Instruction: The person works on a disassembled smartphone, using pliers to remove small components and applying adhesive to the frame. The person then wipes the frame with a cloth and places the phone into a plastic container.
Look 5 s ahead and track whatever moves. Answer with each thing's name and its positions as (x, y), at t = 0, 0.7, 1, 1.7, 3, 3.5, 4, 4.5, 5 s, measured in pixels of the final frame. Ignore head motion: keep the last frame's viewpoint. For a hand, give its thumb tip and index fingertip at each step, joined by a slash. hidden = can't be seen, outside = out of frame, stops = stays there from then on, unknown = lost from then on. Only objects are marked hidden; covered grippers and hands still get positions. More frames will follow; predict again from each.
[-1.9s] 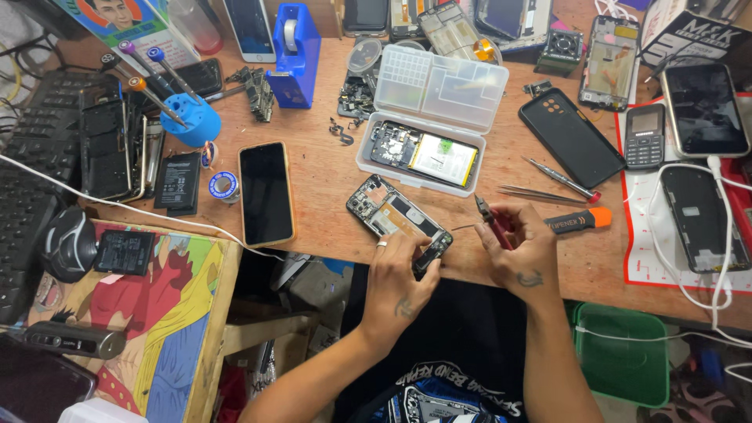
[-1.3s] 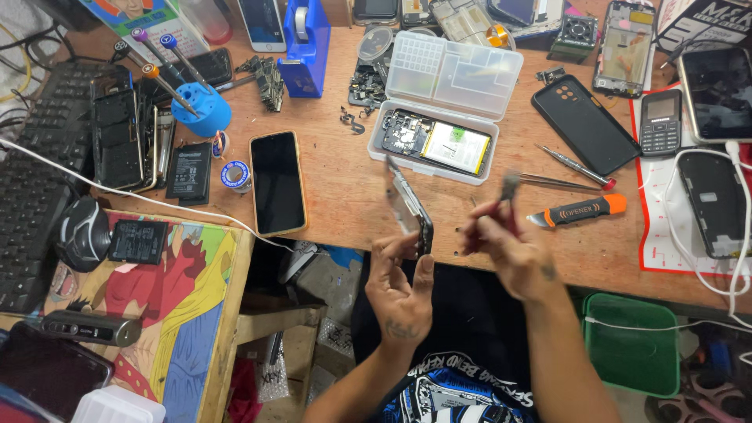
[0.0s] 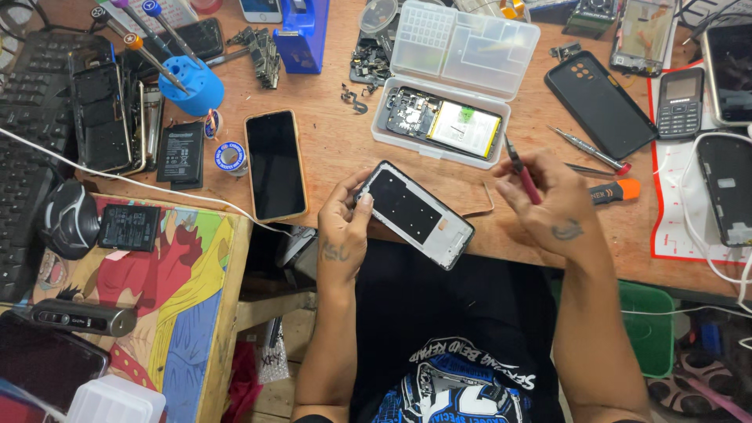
red-handled cutting pliers: (524, 175) (493, 184) (535, 184) (521, 182) (521, 189) (494, 214) (494, 214) (492, 216) (498, 211)
thin adhesive strip: (486, 204) (486, 204) (495, 195) (475, 182) stops
left hand: (368, 196)/(370, 172) (367, 200)/(364, 170) (381, 203)/(367, 176) (486, 234)/(474, 199) (459, 191)/(459, 196) (459, 184)/(460, 187) (460, 183)/(458, 192) (459, 185)/(458, 195) (457, 181)/(459, 185)
right hand: (497, 182)/(503, 169) (485, 189)/(495, 179) (508, 171)/(529, 171) (478, 192)/(486, 188) (492, 207)/(498, 182) (480, 232)/(483, 206) (480, 225)/(482, 211) (482, 227)/(478, 216) (485, 220)/(483, 215)

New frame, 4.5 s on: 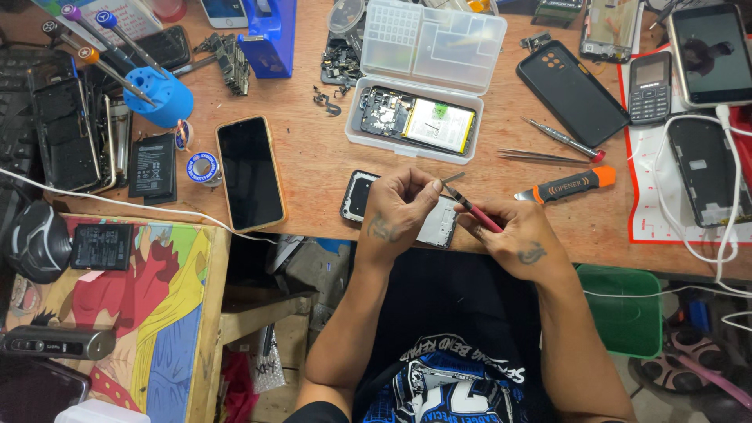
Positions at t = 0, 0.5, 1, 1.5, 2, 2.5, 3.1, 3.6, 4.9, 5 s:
red-handled cutting pliers: (475, 210) (481, 204) (498, 205) (474, 217) (473, 211) (474, 209) (471, 210) (476, 206) (478, 180) (478, 180)
thin adhesive strip: (450, 179) (448, 177) (447, 176) (445, 175) (446, 176) (444, 175) hidden hidden (429, 225) (424, 224)
left hand: (439, 181)/(439, 191) (436, 177)/(439, 181) (427, 166)/(426, 163) (421, 174)/(426, 175) (425, 175)/(432, 176) (417, 182)/(426, 171) (440, 175)/(447, 180) (425, 176)/(425, 180) (423, 225)/(425, 226) (418, 221)/(418, 223)
right hand: (465, 222)/(461, 211) (468, 214)/(466, 209) (478, 221)/(476, 210) (454, 230)/(455, 218) (453, 223)/(453, 217) (456, 220)/(455, 220) (457, 220)/(458, 228) (454, 221)/(480, 194) (440, 229)/(435, 215) (438, 235)/(427, 217)

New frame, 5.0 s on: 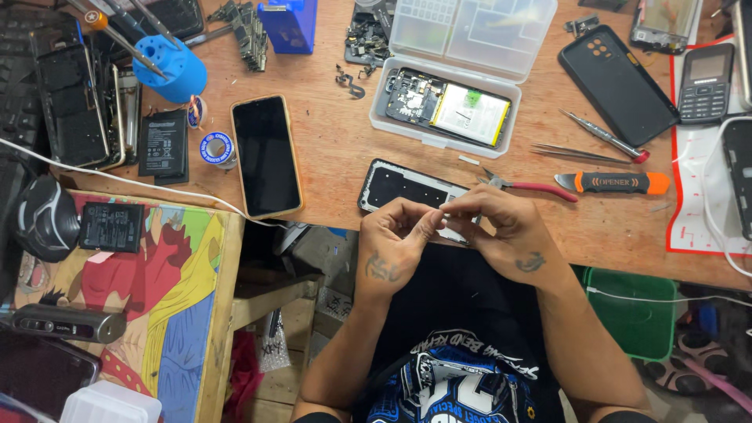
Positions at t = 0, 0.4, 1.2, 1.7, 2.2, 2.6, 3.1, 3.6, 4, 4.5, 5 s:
thin adhesive strip: (444, 219) (442, 210) (445, 211) (450, 208) (452, 203) (453, 201) (453, 202) (454, 204) (453, 194) (452, 188) (456, 186)
left hand: (439, 215)/(438, 217) (433, 211)/(443, 209) (444, 217)/(444, 214) (442, 217)/(450, 211) (446, 210)/(457, 208) (447, 209)/(457, 207) (448, 211)/(458, 209) (449, 210)/(459, 210) (446, 200)/(456, 204) (453, 193)/(454, 195) (448, 187)/(455, 185)
right hand: (459, 231)/(449, 212) (454, 216)/(447, 204) (453, 222)/(446, 206) (465, 217)/(459, 202) (468, 210)/(463, 198) (469, 209)/(464, 197) (469, 212)/(465, 200) (471, 213)/(466, 201) (466, 205)/(464, 194) (467, 207)/(458, 188) (470, 192)/(464, 178)

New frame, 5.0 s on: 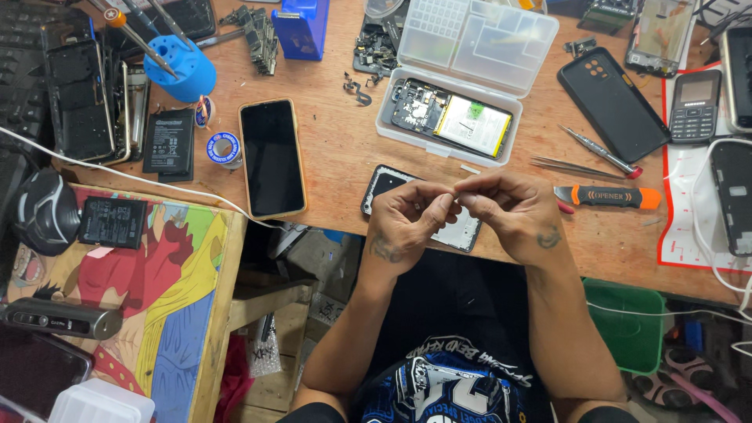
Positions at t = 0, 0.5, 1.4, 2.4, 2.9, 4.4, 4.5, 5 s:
thin adhesive strip: (456, 195) (458, 201) (459, 204) (450, 202) (455, 214) (460, 221) (459, 220) (458, 196)
left hand: (448, 196)/(455, 194) (452, 204)/(459, 202) (451, 208)/(458, 205) (446, 208)/(448, 210) (450, 215)/(454, 216) (454, 222)/(455, 223) (454, 220)/(454, 222) (387, 188)/(390, 188)
right hand: (469, 202)/(464, 187) (469, 203)/(467, 192) (471, 209)/(468, 196) (466, 208)/(460, 196) (462, 220)/(461, 210) (472, 226)/(464, 215) (469, 230)/(461, 211) (464, 207)/(464, 196)

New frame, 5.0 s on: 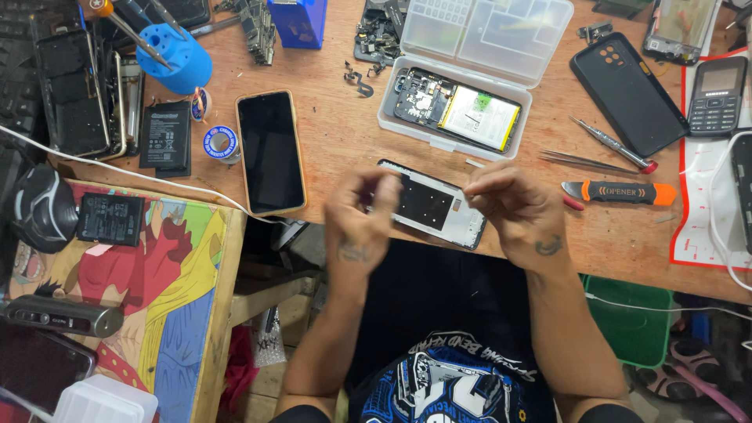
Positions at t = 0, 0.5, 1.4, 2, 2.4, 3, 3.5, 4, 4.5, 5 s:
black and silver smartphone frame: (428, 204) (423, 204) (436, 218) stops
thin adhesive strip: (463, 190) (430, 191) (407, 185) (407, 186) (411, 186) stops
left hand: (390, 182)/(393, 182) (378, 162)/(371, 167) (392, 178)/(402, 177) (394, 180)/(402, 180) (402, 180)/(404, 183) (403, 181)/(402, 184) (400, 183)/(400, 186) stops
right hand: (469, 202)/(470, 191) (441, 200)/(436, 192) (419, 191)/(425, 187) (416, 193)/(425, 183) stops

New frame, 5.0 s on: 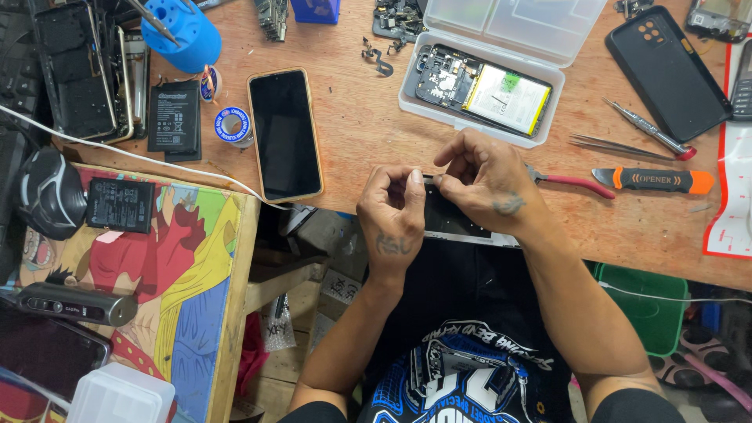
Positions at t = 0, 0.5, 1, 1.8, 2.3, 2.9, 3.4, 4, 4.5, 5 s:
thin adhesive strip: (431, 175) (433, 174) (434, 172) (472, 170) (475, 149) (481, 153) hidden hidden hidden hidden
left hand: (418, 170)/(418, 176) (426, 174)/(419, 173) (425, 172)/(416, 171) (434, 174)/(414, 173) (420, 168)/(415, 170) (406, 174)/(411, 167) (403, 183)/(404, 155) (400, 184)/(402, 156) (399, 186)/(403, 156) (422, 174)/(425, 150)
right hand: (439, 180)/(443, 165) (437, 180)/(441, 164) (439, 176)/(445, 166) (480, 167)/(485, 153) (485, 149)/(481, 139) (520, 164)/(517, 152) (479, 155)/(486, 152) (508, 166)/(514, 157) (500, 151)/(513, 156) (500, 167)/(505, 158)

